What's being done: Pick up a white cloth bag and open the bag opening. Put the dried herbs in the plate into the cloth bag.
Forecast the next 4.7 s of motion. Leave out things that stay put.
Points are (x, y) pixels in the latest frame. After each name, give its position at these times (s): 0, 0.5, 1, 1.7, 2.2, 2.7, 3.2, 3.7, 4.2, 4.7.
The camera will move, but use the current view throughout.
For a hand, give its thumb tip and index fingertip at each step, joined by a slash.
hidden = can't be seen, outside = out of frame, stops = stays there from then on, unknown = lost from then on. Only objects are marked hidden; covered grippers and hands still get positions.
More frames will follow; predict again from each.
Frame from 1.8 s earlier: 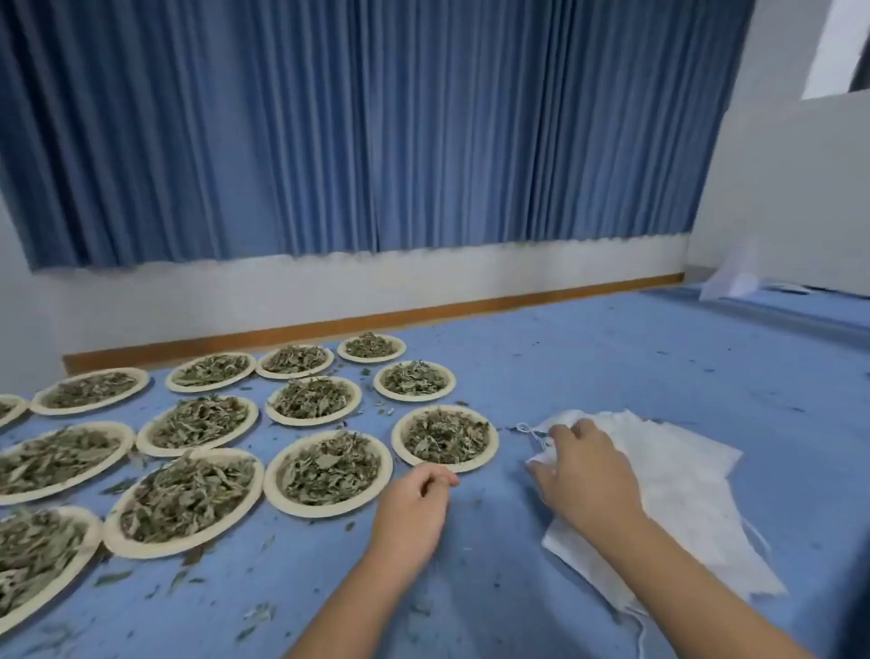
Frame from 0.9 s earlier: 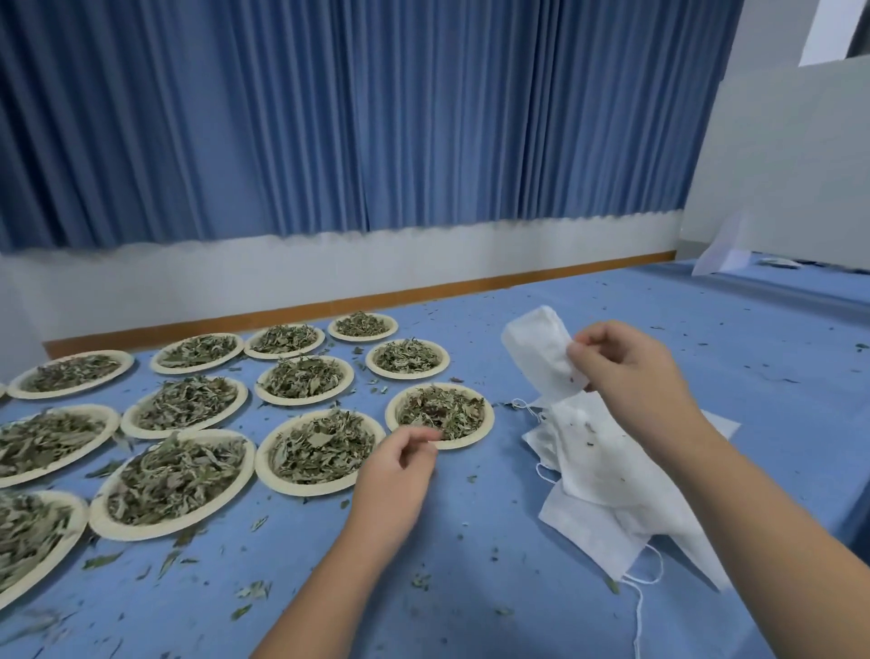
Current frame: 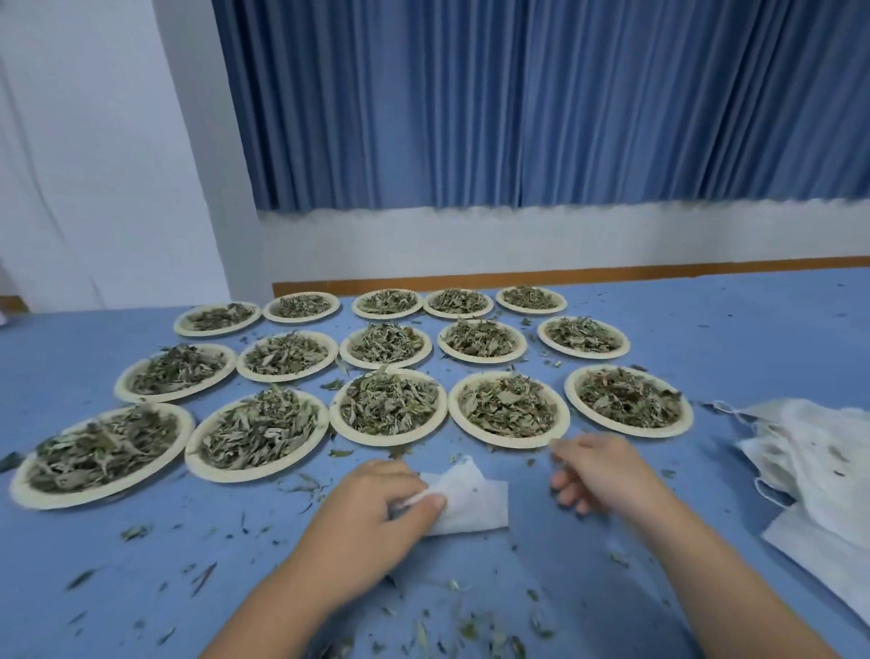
white cloth drawstring bag: (462, 500) (421, 505) (390, 487) (435, 433) (507, 377) (495, 401) (507, 419) (512, 411) (499, 411) (502, 412)
paper plate of dried herbs: (508, 408) (509, 407) (538, 464) (523, 560) (524, 569) stops
left hand: (441, 490)/(415, 522) (400, 461)/(413, 481) (363, 445)/(378, 460) (437, 372)/(437, 393) (507, 366)/(499, 377) (488, 389)/(496, 402) (521, 434)/(505, 396) (510, 431)/(496, 436) (476, 404)/(477, 409) (478, 397)/(473, 406)
right hand: (547, 445)/(550, 466) (555, 436)/(555, 442) (605, 473)/(633, 479) (588, 523)/(637, 537) (488, 414)/(496, 348) (497, 433)/(494, 403) (535, 418)/(519, 404) (508, 419)/(518, 392) (509, 428)/(517, 399) (519, 416)/(522, 390)

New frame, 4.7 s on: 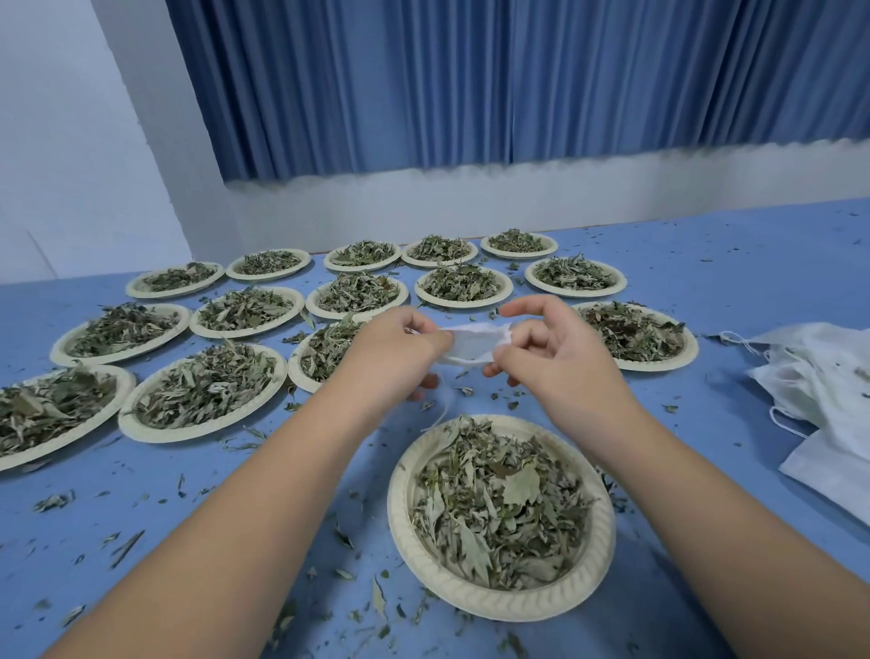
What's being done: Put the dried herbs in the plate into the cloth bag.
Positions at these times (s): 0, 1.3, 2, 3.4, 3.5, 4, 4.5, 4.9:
white cloth drawstring bag: (474, 344) (468, 383) (467, 388) (484, 369) (483, 369) (476, 374) (481, 383) (482, 384)
handful of dried herbs: hidden (494, 456) (500, 427) (500, 401) (492, 397) (484, 393) stops
left hand: (447, 329)/(440, 340) (435, 372)/(448, 371) (443, 371)/(447, 377) (476, 384)/(484, 386) (474, 385)/(484, 386) (473, 379)/(482, 386) (466, 363)/(472, 376) (468, 365)/(472, 379)
right hand: (494, 346)/(495, 314) (444, 478)/(447, 443) (472, 438)/(475, 437) (474, 403)/(488, 396) (480, 397)/(475, 390) (482, 403)/(479, 385) (503, 373)/(532, 365) (477, 430)/(513, 405)

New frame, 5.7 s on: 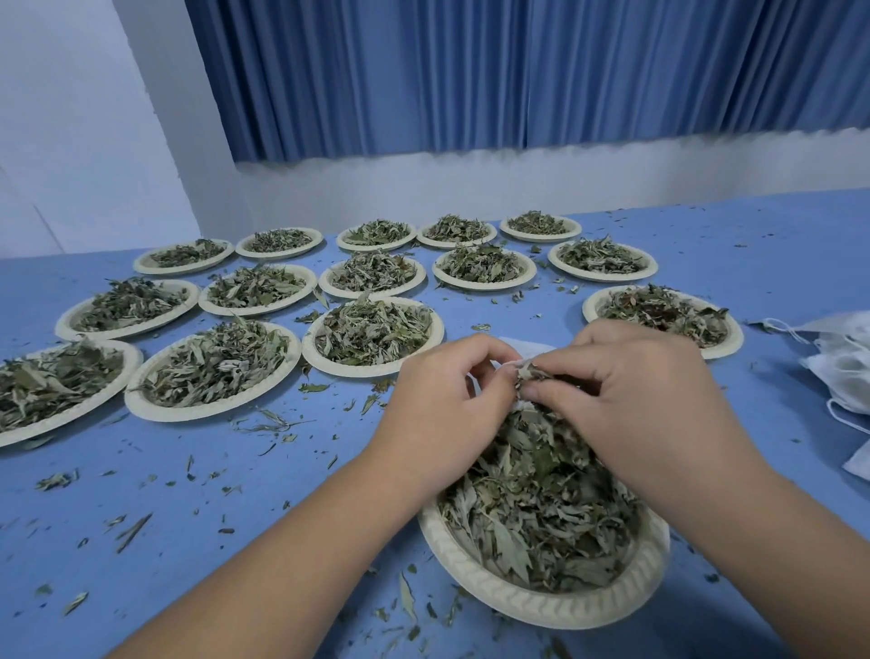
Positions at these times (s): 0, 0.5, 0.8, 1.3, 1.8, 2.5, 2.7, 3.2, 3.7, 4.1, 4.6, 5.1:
white cloth drawstring bag: (525, 356) (527, 363) (523, 357) (522, 365) (529, 364) (534, 375) (529, 374) (526, 373) (529, 375) (529, 374) (535, 371) (518, 355)
handful of dried herbs: hidden hidden hidden hidden hidden hidden hidden hidden (538, 499) (554, 470) (581, 397) (568, 399)
left hand: (513, 366)/(527, 373) (515, 374)/(529, 377) (503, 374)/(527, 375) (504, 370)/(519, 376) (519, 366)/(527, 378) (517, 360)/(528, 373) (507, 351)/(514, 365) (501, 354)/(511, 366) (503, 358)/(514, 371) (504, 357)/(513, 369) (509, 354)/(517, 366) (524, 373)/(538, 378)
right hand: (519, 387)/(509, 375) (507, 399)/(539, 366) (511, 390)/(521, 384) (536, 395)/(528, 377) (532, 394)/(545, 399) (537, 374)/(589, 381) (536, 423)/(574, 418) (491, 542)/(478, 438) (477, 521)/(485, 464) (507, 471)/(493, 463) (578, 399)/(565, 381) (577, 409)/(581, 417)

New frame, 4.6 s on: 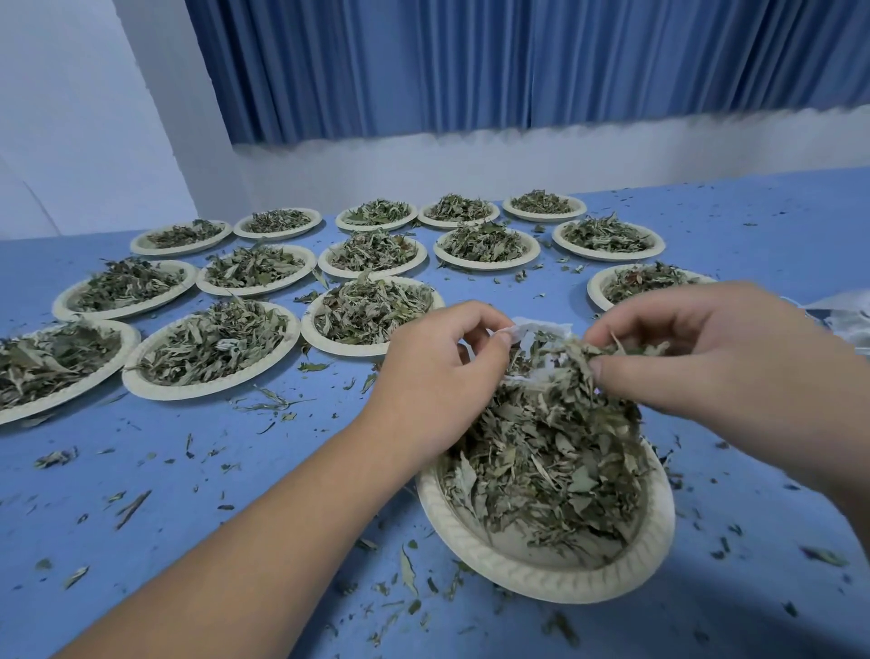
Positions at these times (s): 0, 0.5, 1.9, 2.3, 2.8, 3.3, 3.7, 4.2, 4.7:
white cloth drawstring bag: (538, 347) (522, 331) (548, 352) (546, 345) (545, 345) (538, 355) (540, 350) (537, 332) (541, 338)
handful of dried herbs: (587, 370) (573, 375) (562, 366) (552, 358) (554, 349) (552, 345) (547, 340) (539, 333) (543, 345)
left hand: (512, 330)/(520, 342) (527, 349)/(541, 355) (556, 335)/(565, 350) (522, 325)/(534, 343) (533, 319)/(546, 332) (536, 314)/(561, 323) (531, 308)/(562, 316) (513, 294)/(544, 301) (514, 303)/(543, 305)
right hand: (583, 372)/(570, 353) (582, 384)/(586, 393) (548, 364)/(568, 364) (601, 294)/(588, 316) (553, 363)/(556, 336) (543, 359)/(534, 342) (545, 338)/(526, 338) (531, 349)/(514, 319) (523, 376)/(505, 346)

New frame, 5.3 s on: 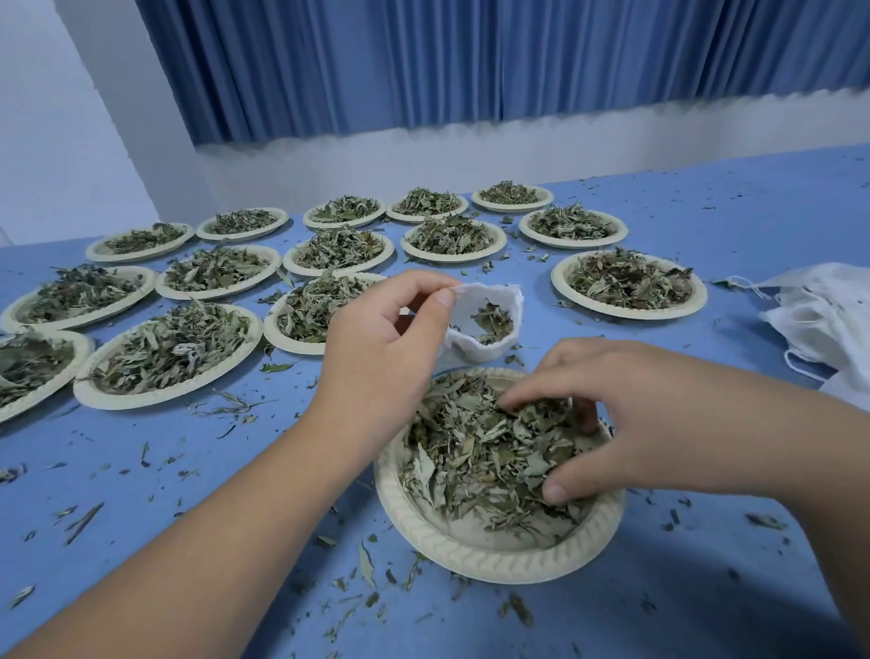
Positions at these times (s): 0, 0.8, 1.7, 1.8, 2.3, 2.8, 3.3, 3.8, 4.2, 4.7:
white cloth drawstring bag: (484, 322) (489, 323) (507, 351) (507, 355) (499, 351) (497, 345) (501, 348) (499, 340) (501, 345) (515, 346)
handful of dried herbs: hidden (568, 384) (548, 334) (547, 335) (527, 327) (516, 330) (515, 325) (503, 317) (515, 324) (535, 333)
left hand: (446, 289)/(472, 293) (451, 289)/(476, 293) (491, 316)/(510, 321) (492, 317)/(513, 323) (492, 310)/(521, 314) (491, 306)/(519, 308) (490, 303)/(518, 308) (482, 295)/(514, 299) (489, 299)/(516, 304) (501, 313)/(535, 322)
right hand: (529, 508)/(476, 397) (542, 420)/(518, 389) (523, 361)/(511, 323) (523, 362)/(519, 309) (500, 354)/(499, 319) (502, 334)/(491, 308) (500, 337)/(498, 327) (493, 327)/(495, 323) (488, 328)/(501, 319) (498, 344)/(542, 313)

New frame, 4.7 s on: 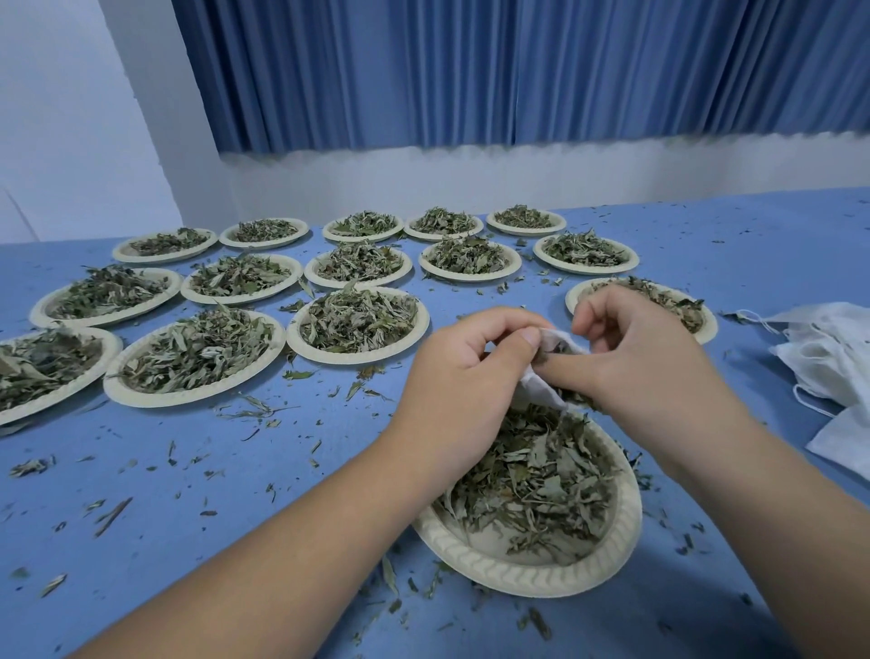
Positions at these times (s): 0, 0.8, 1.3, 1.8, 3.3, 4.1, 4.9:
white cloth drawstring bag: (541, 367) (516, 338) (543, 354) (546, 360) (493, 345) (417, 351) (419, 372)
handful of dried herbs: (560, 356) (524, 331) (545, 357) (547, 355) hidden (404, 348) hidden
left hand: (528, 335)/(563, 346) (480, 301)/(509, 305) (517, 324)/(540, 327) (518, 327)/(548, 332) (485, 318)/(513, 333) (385, 314)/(407, 314) (384, 337)/(383, 349)
right hand: (524, 364)/(567, 337) (520, 388)/(588, 419) (531, 388)/(593, 418) (539, 378)/(568, 349) (486, 335)/(503, 338) (421, 497)/(425, 395) (431, 511)/(451, 443)

